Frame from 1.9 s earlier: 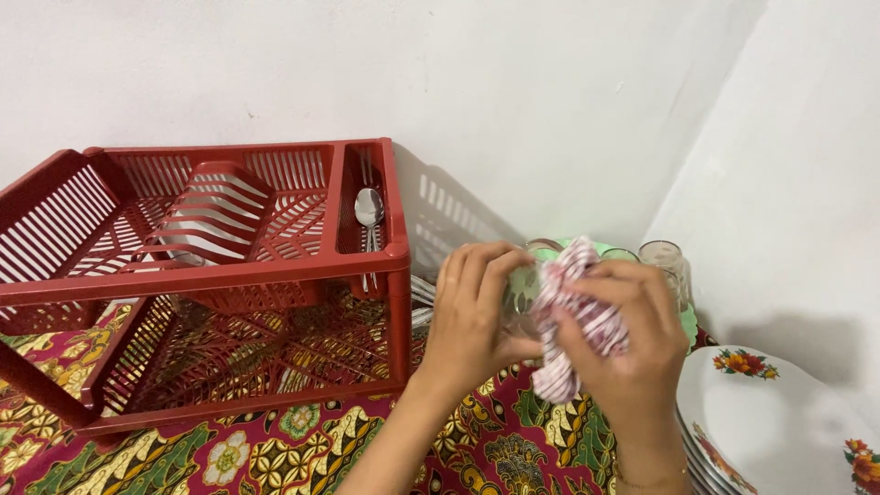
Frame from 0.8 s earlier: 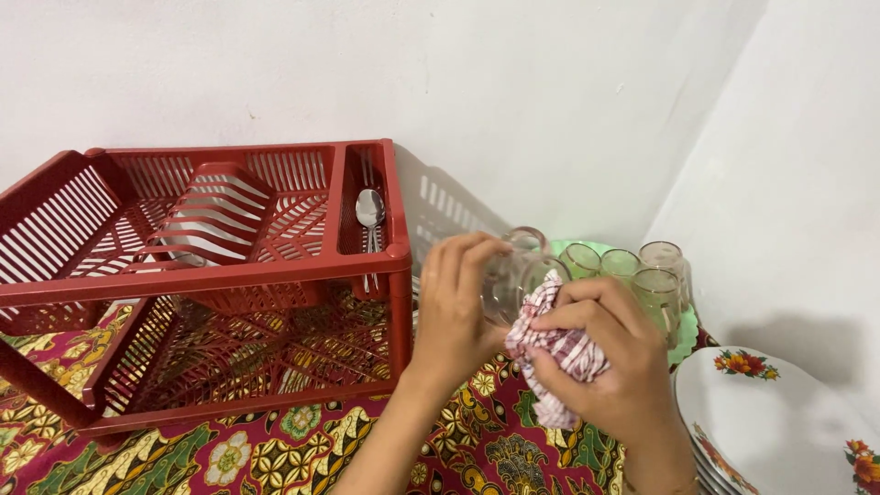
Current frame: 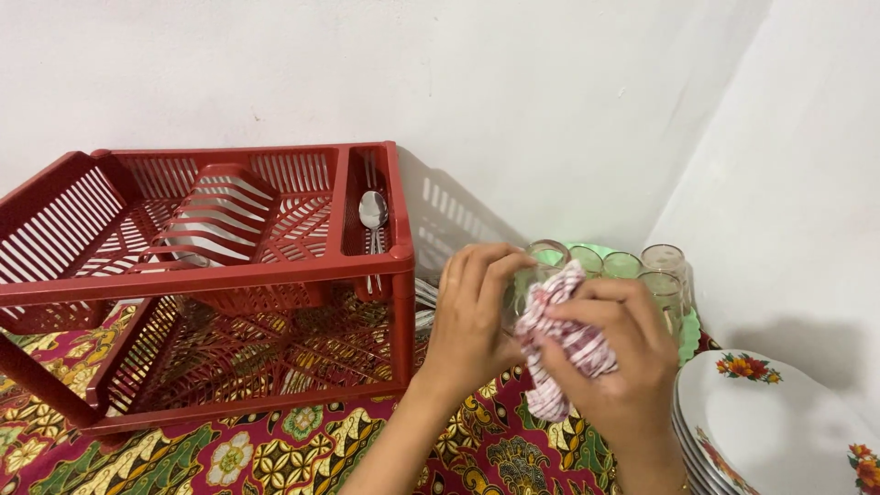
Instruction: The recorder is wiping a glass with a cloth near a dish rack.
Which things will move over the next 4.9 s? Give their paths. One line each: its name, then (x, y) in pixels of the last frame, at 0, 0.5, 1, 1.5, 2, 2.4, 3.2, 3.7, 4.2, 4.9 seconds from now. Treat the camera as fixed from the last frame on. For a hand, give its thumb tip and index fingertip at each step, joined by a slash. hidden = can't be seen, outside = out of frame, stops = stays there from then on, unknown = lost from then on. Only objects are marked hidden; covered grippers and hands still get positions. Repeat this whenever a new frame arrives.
clear glass mug: (524, 297) (521, 291) (516, 286) (526, 295) (531, 303) (529, 305) (564, 274) (531, 278) (565, 296) (556, 296)
red and white checked cloth: (565, 337) (571, 341) (584, 332) (591, 310) (586, 319) (619, 300) (584, 301) (592, 303) (611, 288) (608, 294)
left hand: (553, 337)/(527, 258) (552, 338)/(510, 247) (555, 328)/(502, 241) (555, 339)/(513, 247) (569, 352)/(532, 258) (568, 339)/(519, 285) (545, 313)/(537, 302) (487, 279)/(508, 258) (513, 290)/(532, 267) (503, 278)/(521, 277)
right hand: (542, 331)/(562, 307) (548, 339)/(560, 317) (563, 321)/(574, 301) (576, 293)/(591, 272) (568, 303)/(583, 279) (621, 272)/(610, 245) (548, 318)/(576, 306) (581, 312)/(624, 275) (604, 322)/(649, 278) (591, 299)/(619, 270)

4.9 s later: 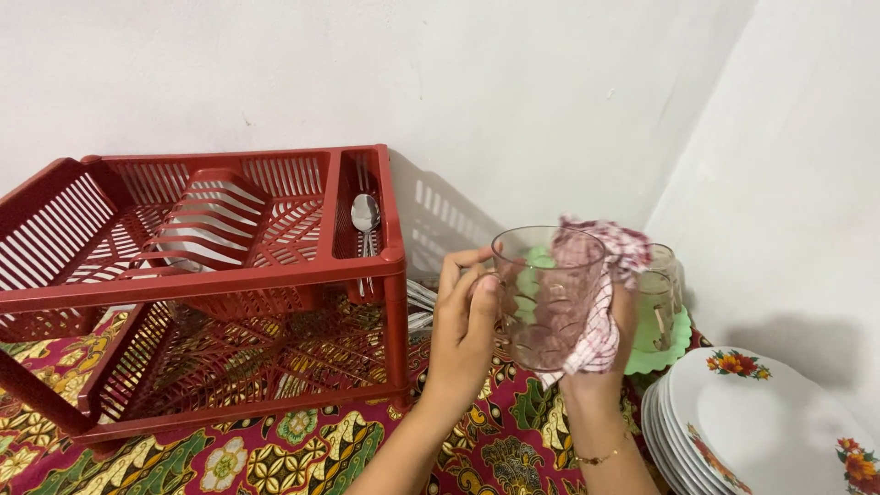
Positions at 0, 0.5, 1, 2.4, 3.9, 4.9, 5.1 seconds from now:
clear glass mug: (546, 296) (540, 276) (512, 269) (513, 270) (499, 264) (539, 280) (554, 307)
red and white checked cloth: (597, 293) (548, 301) (539, 300) (567, 295) (548, 294) (546, 291) (628, 292)
left hand: (492, 279)/(510, 278) (505, 288)/(488, 227) (484, 274)/(467, 223) (473, 270)/(462, 219) (454, 265)/(453, 217) (502, 286)/(500, 233) (508, 287)/(519, 241)
right hand: (581, 298)/(608, 269) (516, 309)/(544, 298) (510, 312)/(540, 298) (558, 301)/(594, 268) (538, 308)/(580, 283) (519, 302)/(536, 297) (603, 319)/(642, 292)

